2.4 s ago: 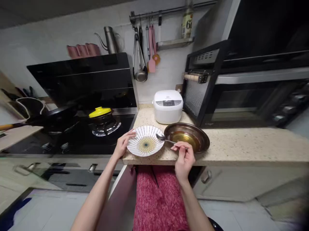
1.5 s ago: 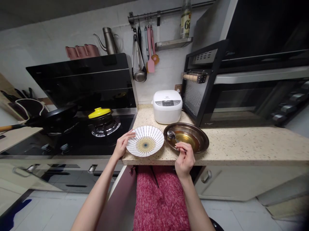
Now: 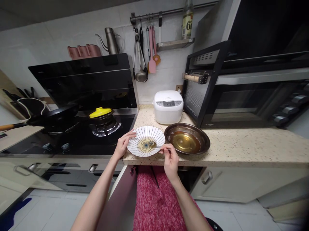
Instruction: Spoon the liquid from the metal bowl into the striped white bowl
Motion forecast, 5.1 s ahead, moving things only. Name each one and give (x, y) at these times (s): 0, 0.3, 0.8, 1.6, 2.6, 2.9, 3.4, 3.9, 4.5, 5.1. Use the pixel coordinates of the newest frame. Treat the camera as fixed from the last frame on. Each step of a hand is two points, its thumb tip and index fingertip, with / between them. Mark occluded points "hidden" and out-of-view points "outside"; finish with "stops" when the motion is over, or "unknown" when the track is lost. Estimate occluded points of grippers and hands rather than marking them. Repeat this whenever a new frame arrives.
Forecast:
metal spoon: (159, 147) (157, 147) (166, 143) (179, 141) (164, 145) (157, 148) (157, 148) (159, 146) (161, 137) (177, 138)
right hand: (165, 148)/(161, 150) (169, 147)/(164, 149) (178, 147)/(173, 149) (189, 147)/(184, 148) (175, 150)/(170, 152) (165, 150)/(160, 153) (164, 149)/(160, 151) (169, 147)/(164, 149) (170, 138)/(165, 142) (190, 141)/(186, 143)

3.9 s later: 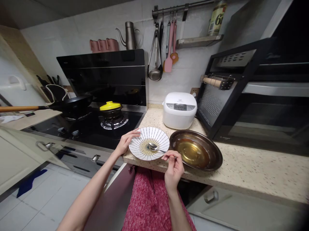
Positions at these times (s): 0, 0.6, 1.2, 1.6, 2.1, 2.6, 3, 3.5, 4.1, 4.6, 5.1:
metal spoon: (161, 151) (164, 143) (182, 147) (192, 150) (189, 151) (164, 151) (161, 153) (161, 152) (164, 150) (180, 151) (185, 151)
right hand: (172, 155)/(166, 157) (174, 146)/(169, 149) (197, 154)/(192, 156) (203, 157)/(196, 156) (199, 160)/(192, 158) (174, 157)/(169, 159) (167, 155)/(162, 157) (168, 154)/(164, 157) (177, 156)/(172, 159) (194, 161)/(190, 162) (193, 162)/(187, 157)

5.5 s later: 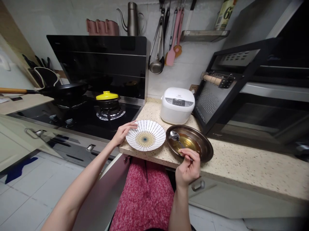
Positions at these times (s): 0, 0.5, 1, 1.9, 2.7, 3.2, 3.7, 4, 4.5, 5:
metal spoon: (180, 143) (161, 144) (156, 145) (162, 144) (184, 146) (182, 144) (169, 145) (159, 145) stops
right hand: (188, 156)/(182, 153) (167, 150)/(162, 151) (162, 148)/(158, 149) (174, 149)/(169, 151) (195, 156)/(191, 155) (188, 157)/(182, 153) (181, 155)/(175, 155) (166, 149)/(161, 151) (164, 148)/(159, 149) (171, 149)/(166, 150)

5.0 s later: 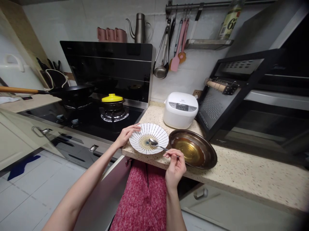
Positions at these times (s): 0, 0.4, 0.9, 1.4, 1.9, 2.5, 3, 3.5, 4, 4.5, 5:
metal spoon: (162, 148) (167, 148) (183, 149) (185, 149) (183, 149) (160, 149) (159, 149) (158, 148) (163, 147) (174, 149) (185, 149)
right hand: (175, 153)/(169, 155) (181, 156)/(175, 156) (197, 161)/(192, 161) (190, 160)/(185, 157) (195, 162)/(189, 160) (167, 154)/(163, 155) (165, 153)/(161, 153) (166, 152)/(161, 153) (172, 154)/(167, 154) (187, 159)/(182, 159) (194, 161)/(189, 158)

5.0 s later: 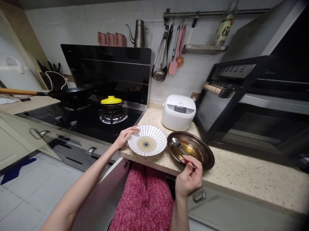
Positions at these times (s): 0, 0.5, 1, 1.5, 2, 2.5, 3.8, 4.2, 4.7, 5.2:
metal spoon: (182, 151) (180, 151) (165, 149) (156, 151) (156, 150) (163, 150) (179, 149) (181, 150) (160, 150) (157, 151)
right hand: (192, 163)/(186, 160) (188, 163)/(182, 160) (175, 159)/(169, 160) (163, 154)/(158, 155) (165, 154)/(161, 155) (174, 158)/(169, 158) (183, 162)/(178, 157) (193, 164)/(188, 162) (169, 159)/(164, 159) (163, 154)/(158, 155)

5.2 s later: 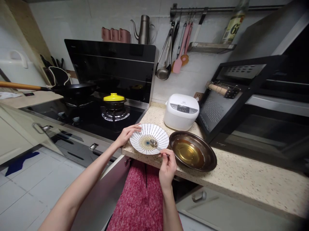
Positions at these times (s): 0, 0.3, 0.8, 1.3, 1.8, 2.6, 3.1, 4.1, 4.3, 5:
metal spoon: (159, 150) (158, 150) (161, 149) (176, 149) (188, 153) (185, 151) (158, 148) (155, 149) (155, 149) (159, 144)
right hand: (165, 154)/(160, 154) (167, 153)/(161, 154) (174, 155)/(168, 156) (193, 160)/(188, 160) (199, 163)/(194, 161) (194, 161)/(188, 160) (168, 154)/(163, 155) (163, 153)/(158, 156) (163, 153)/(158, 155) (170, 152)/(164, 153)

